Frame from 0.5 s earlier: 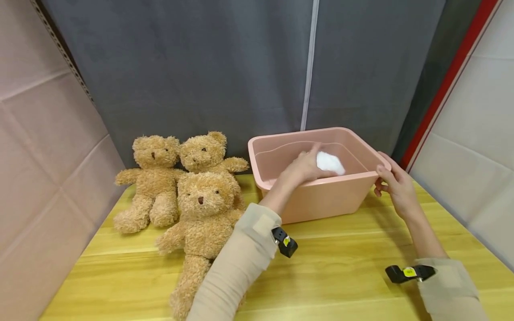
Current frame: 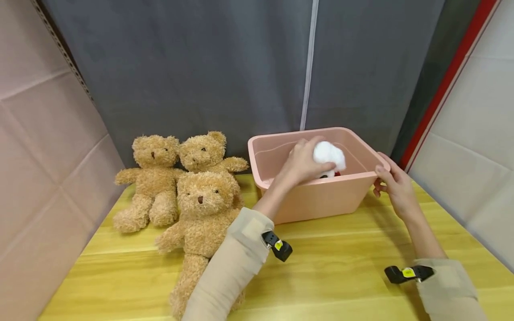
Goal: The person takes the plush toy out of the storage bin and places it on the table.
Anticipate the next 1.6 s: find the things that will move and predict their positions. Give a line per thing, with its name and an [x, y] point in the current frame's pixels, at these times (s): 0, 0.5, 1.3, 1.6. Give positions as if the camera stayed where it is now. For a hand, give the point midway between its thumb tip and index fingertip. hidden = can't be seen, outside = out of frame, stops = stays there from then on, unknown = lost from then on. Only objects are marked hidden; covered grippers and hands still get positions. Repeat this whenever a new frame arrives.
white plush dog in a red sweater: [329, 162] [324, 158] [289, 149] hidden
left hand: [332, 151] [327, 138] [287, 123] unknown

